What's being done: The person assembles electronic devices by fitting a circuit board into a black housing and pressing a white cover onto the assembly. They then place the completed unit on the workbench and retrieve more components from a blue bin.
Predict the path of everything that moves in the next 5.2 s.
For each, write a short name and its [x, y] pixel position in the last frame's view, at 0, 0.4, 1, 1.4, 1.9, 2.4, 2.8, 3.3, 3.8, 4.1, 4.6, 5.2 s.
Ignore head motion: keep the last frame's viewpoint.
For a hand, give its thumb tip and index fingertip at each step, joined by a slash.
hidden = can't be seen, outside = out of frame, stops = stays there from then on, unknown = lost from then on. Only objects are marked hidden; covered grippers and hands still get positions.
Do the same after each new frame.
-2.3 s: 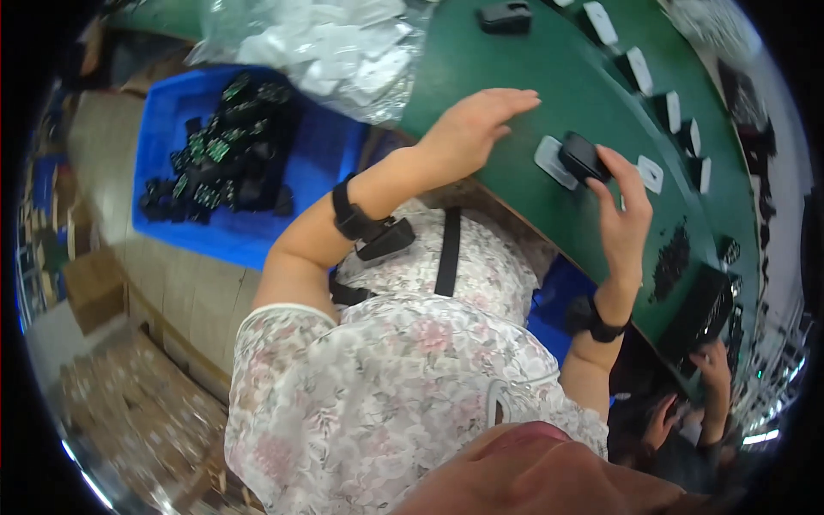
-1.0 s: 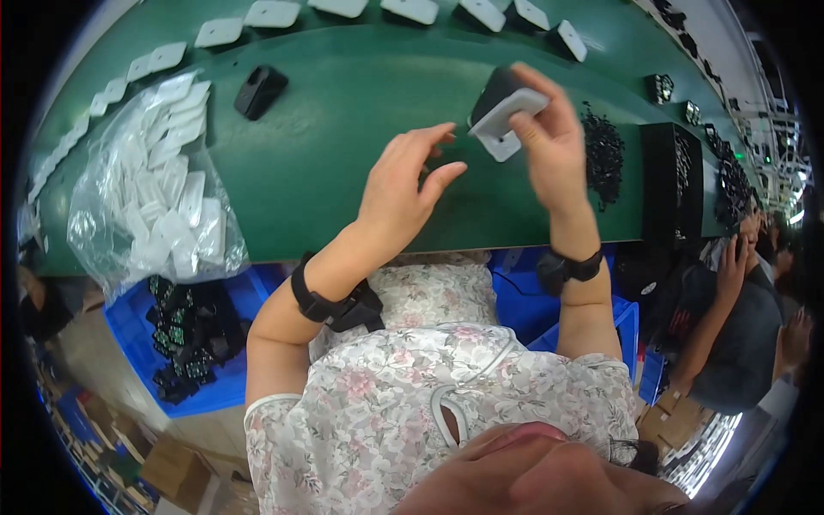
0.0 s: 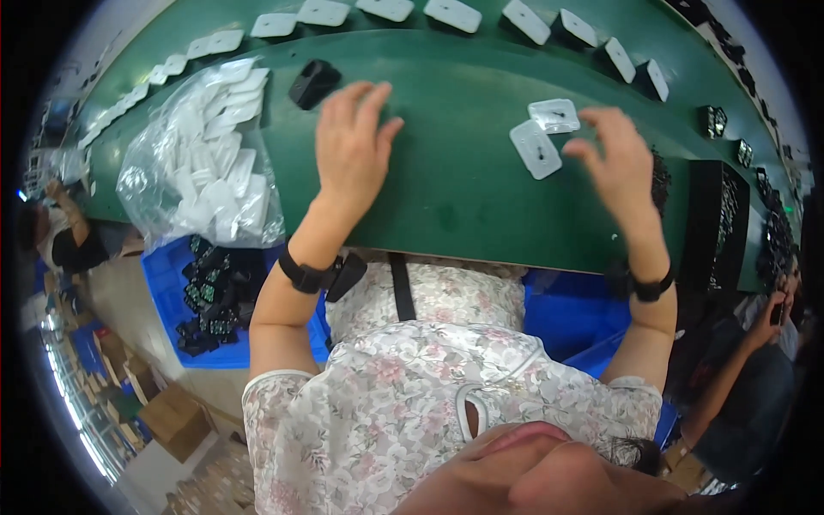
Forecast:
black device housing: [314, 84] [371, 98] [599, 215] [552, 193] [507, 189] [527, 183] [619, 143] [671, 100] [658, 93] stops
white plastic cover: [536, 148] [536, 148] [536, 148] [509, 190] [514, 197] [518, 203] [622, 166] [682, 100] [671, 93] stops
white plastic cover: [554, 116] [554, 116] [554, 116] [554, 116] [554, 116] [554, 116] [554, 116] [555, 118] [555, 116] [561, 116] [489, 171] [497, 161]
black device housing: [712, 122] [712, 122] [712, 122] [712, 122] [712, 122] [712, 122] [712, 122] [712, 122] [693, 107] [702, 85] [548, 200] [476, 180]
left hand: [395, 121]/[385, 87] [375, 115]/[359, 72] [510, 160]/[542, 131] [482, 176]/[510, 141] [464, 179]/[508, 162] [488, 179]/[516, 151] [564, 167]/[559, 150] [543, 139]/[549, 95] [537, 137]/[551, 97] [542, 133]/[554, 97] [470, 181]/[488, 145] [434, 177]/[476, 153]
right hand: [573, 138]/[589, 108] [524, 174]/[550, 125] [591, 212]/[612, 194] [558, 205]/[572, 172] [519, 200]/[520, 167] [529, 184]/[541, 147] [616, 152]/[626, 121] [671, 87]/[669, 80] [686, 100]/[694, 86] [691, 80]/[700, 70] [557, 212]/[558, 182] [505, 187]/[492, 157]

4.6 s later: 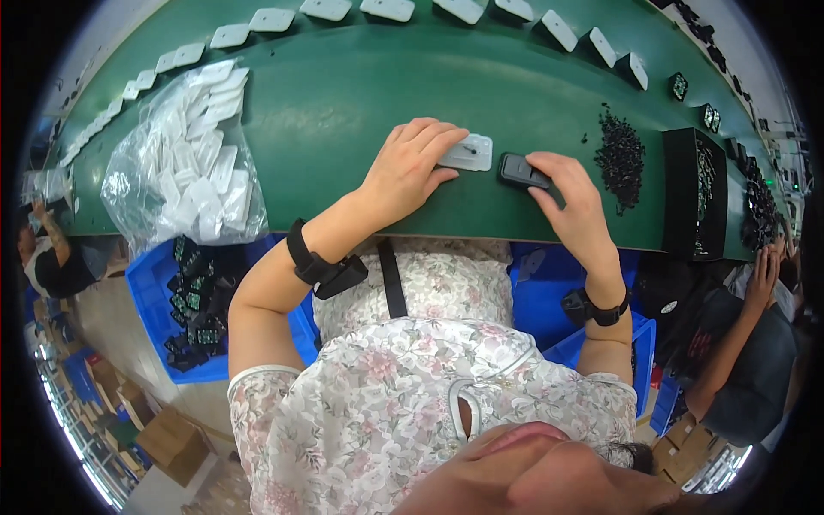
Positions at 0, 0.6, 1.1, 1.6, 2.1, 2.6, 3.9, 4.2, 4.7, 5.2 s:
white plastic cover: [466, 152] [473, 141] [479, 132] [663, 68] [644, 81] hidden hidden hidden hidden hidden
black device housing: [525, 171] [461, 153] [479, 114] [654, 57] [633, 82] hidden hidden hidden hidden hidden
left hand: [448, 165]/[464, 128] [413, 163]/[453, 136] [466, 143]/[457, 116] [513, 115]/[512, 99] [508, 124]/[509, 111] [507, 105]/[508, 95] [486, 90]/[488, 89] [483, 89]/[485, 87] [486, 92]/[489, 88] [488, 94]/[493, 90]
right hand: [536, 187]/[534, 157] [482, 167]/[467, 137] [493, 138]/[497, 102] [665, 68]/[668, 55] [647, 81]/[644, 74] unknown

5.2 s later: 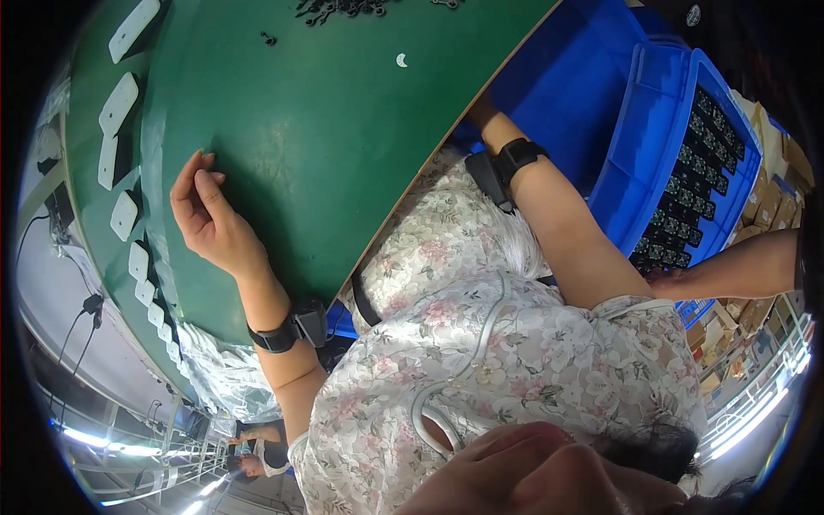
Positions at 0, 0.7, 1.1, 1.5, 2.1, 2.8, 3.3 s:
bunch of white plastic covers: hidden hidden [479, 106] [507, 75] [541, 42] [212, 126] [207, 127]
left hand: [198, 172]/[197, 154] [203, 164]/[200, 147] [207, 160]/[205, 142] outside outside [373, 365]/[366, 362] [378, 371]/[378, 379]
right hand: [431, 86]/[441, 60] [457, 87]/[450, 79] [484, 106]/[462, 80] [521, 66]/[504, 56] [565, 25]/outside [170, 123]/[143, 106] [140, 164]/[129, 150]

